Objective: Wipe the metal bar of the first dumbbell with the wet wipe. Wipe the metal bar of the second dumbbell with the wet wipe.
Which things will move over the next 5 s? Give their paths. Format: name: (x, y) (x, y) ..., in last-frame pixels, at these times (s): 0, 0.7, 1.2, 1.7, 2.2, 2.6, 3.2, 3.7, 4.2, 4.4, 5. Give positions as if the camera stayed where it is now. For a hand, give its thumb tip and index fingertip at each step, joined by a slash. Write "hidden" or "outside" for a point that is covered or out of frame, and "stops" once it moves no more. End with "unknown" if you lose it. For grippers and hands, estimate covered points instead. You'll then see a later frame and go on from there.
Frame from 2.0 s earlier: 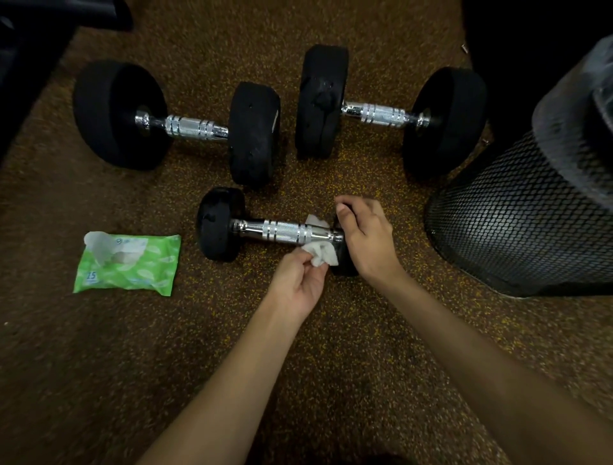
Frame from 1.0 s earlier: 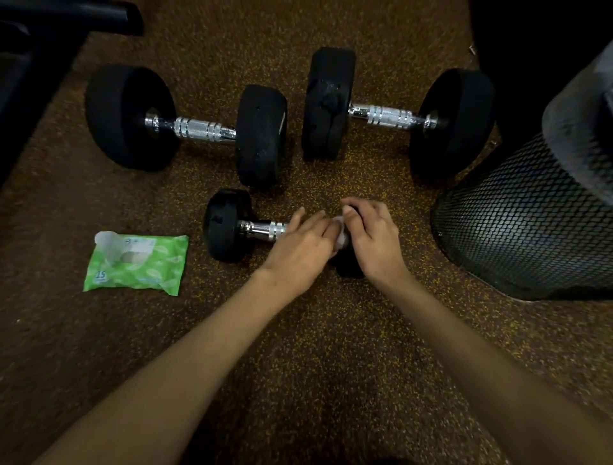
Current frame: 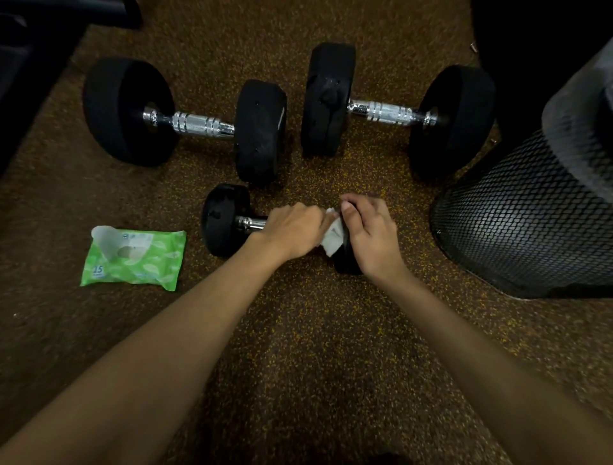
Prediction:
white wet wipe: (332, 236) (336, 236) (291, 213) (183, 28) (195, 87) (203, 121) (198, 114) (192, 110) (178, 110) (181, 114) (187, 106)
left hand: (338, 209)/(320, 222) (307, 272)/(329, 243) (297, 186)/(288, 176) outside/(183, 6) (123, 75)/(111, 54) (121, 81)/(105, 55) (123, 87)/(106, 57) (120, 89)/(102, 59) (122, 86)/(104, 57) stops
right hand: (347, 205)/(342, 194) (344, 206)/(341, 196) (324, 158)/(319, 141) (174, 30)/(168, 2) (190, 73)/(183, 77) (207, 111)/(198, 108) (204, 109)/(193, 116) (188, 107)/(190, 112) (178, 101)/(171, 104) (185, 114)/(177, 115) (180, 102)/(186, 107)

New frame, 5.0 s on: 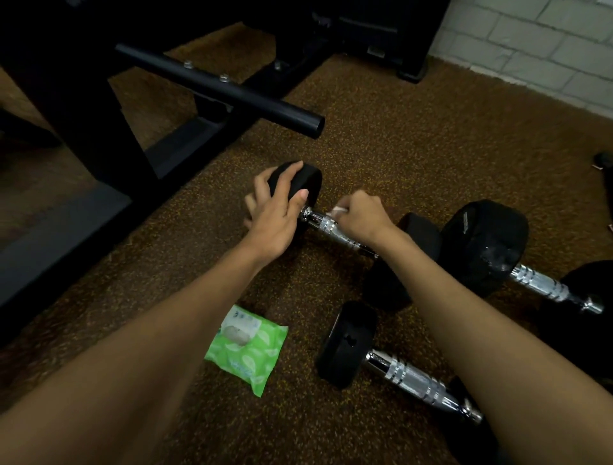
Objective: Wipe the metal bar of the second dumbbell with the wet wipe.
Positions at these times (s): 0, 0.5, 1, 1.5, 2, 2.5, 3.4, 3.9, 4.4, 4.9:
white wet wipe: (337, 212) (322, 209) (313, 207) (314, 206) (312, 210) (319, 215) (316, 214) (309, 216) (318, 233) (313, 207)
right hand: (335, 208)/(334, 211) (320, 206)/(312, 212) (312, 207)/(308, 219) (312, 202)/(311, 213) (311, 208)/(309, 207) (331, 234)/(306, 201) (307, 234)/(304, 225) (313, 223)/(321, 212) (321, 208)/(315, 225) (318, 207)/(318, 218)

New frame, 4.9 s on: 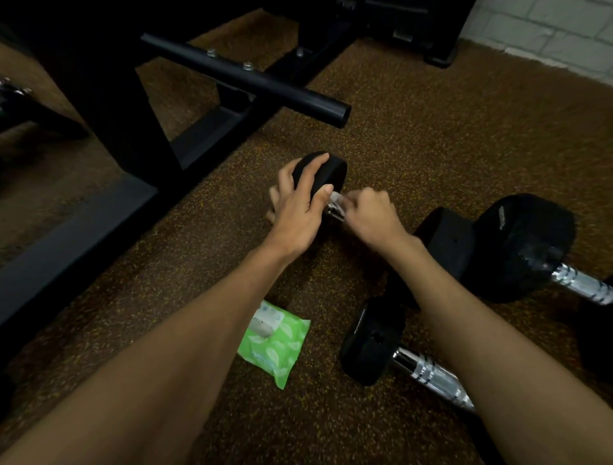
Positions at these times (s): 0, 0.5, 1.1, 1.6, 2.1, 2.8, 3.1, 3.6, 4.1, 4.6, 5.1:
white wet wipe: (337, 199) (329, 207) (340, 191) (340, 191) (342, 227) (335, 223) (346, 200) (339, 187) (333, 223) (381, 206) (380, 197)
left hand: (330, 184)/(327, 153) (327, 183)/(327, 154) (330, 182)/(329, 152) (330, 181)/(328, 152) (329, 181)/(329, 152) (330, 183)/(328, 153) (329, 183)/(327, 153) (328, 182)/(326, 153) (331, 182)/(328, 153) (360, 166)/(364, 164) (374, 187)/(375, 187)
right hand: (342, 199)/(342, 211) (338, 218)/(336, 197) (342, 186)/(350, 196) (342, 192)/(346, 200) (334, 191)/(334, 210) (348, 223)/(336, 201) (355, 202)/(353, 203) (335, 192)/(337, 195) (333, 232)/(328, 218) (388, 200)/(384, 189) (431, 185)/(427, 169)

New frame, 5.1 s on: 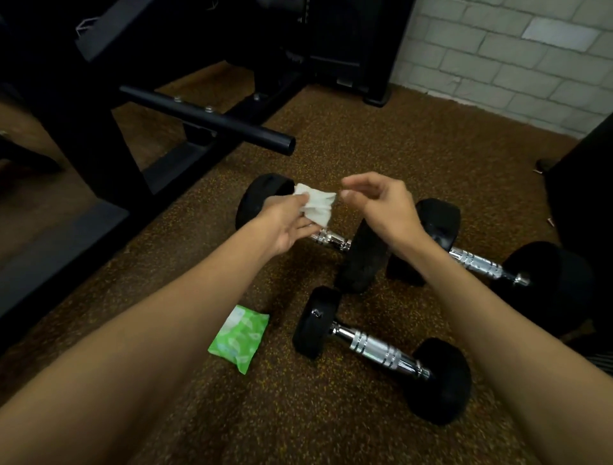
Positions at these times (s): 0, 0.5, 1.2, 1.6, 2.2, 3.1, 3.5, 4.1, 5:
white wet wipe: (315, 204) (338, 224) (343, 240) (336, 247) (339, 245) (344, 243) (347, 242) (338, 248) (322, 258)
left hand: (308, 196)/(312, 198) (327, 222)/(337, 220) (347, 234)/(348, 237) (349, 235)/(350, 236) (347, 234)/(347, 237) (341, 245)/(346, 236) (344, 242)/(342, 240) (348, 230)/(337, 228) (316, 254)/(325, 247)
right hand: (345, 191)/(343, 180) (362, 207)/(366, 209) stops

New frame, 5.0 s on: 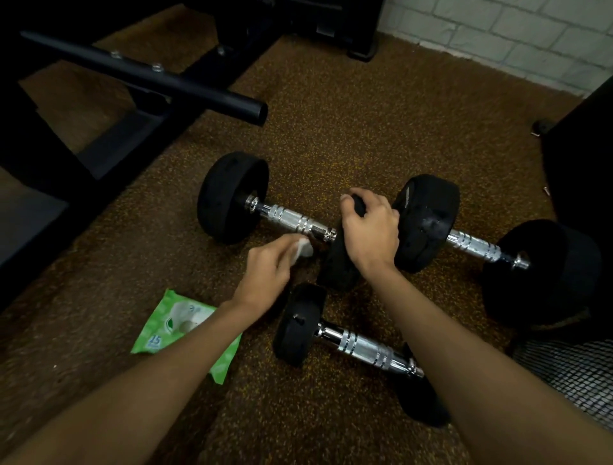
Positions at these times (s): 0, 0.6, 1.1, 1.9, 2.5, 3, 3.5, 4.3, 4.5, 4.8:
white wet wipe: (303, 249) (319, 236) (319, 248) (314, 248) (330, 233) (321, 240) (329, 226) (325, 234) (323, 233) (323, 239)
left hand: (296, 246)/(306, 236) (307, 246)/(323, 234) (309, 255)/(325, 241) (299, 248)/(313, 231) (323, 225)/(324, 219) (305, 241)/(328, 223) (324, 216)/(337, 209) (315, 237)/(326, 221) (332, 225)/(322, 222) (330, 229)/(321, 227)

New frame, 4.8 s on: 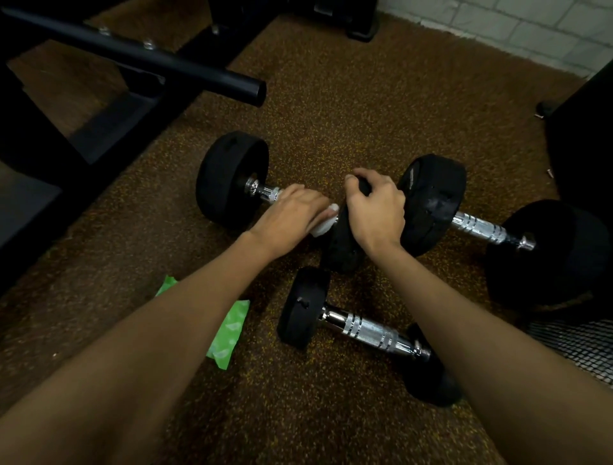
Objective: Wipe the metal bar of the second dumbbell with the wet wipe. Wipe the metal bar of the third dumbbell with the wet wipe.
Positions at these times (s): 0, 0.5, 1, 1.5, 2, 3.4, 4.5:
white wet wipe: (326, 222) (320, 222) (328, 226) (293, 247) (435, 129) (469, 225) (475, 225)
left hand: (333, 211)/(324, 211) (330, 217)/(330, 202) (303, 224)/(333, 196) (286, 248)/(300, 224) (448, 95)/(430, 93) (474, 187)/(454, 152) (473, 192)/(455, 154)
right hand: (353, 174)/(356, 168) (353, 172)/(357, 166) (353, 173)/(356, 167) (346, 167)/(352, 174) (454, 98)/(435, 101) (487, 226)/(480, 214) (487, 229)/(476, 210)

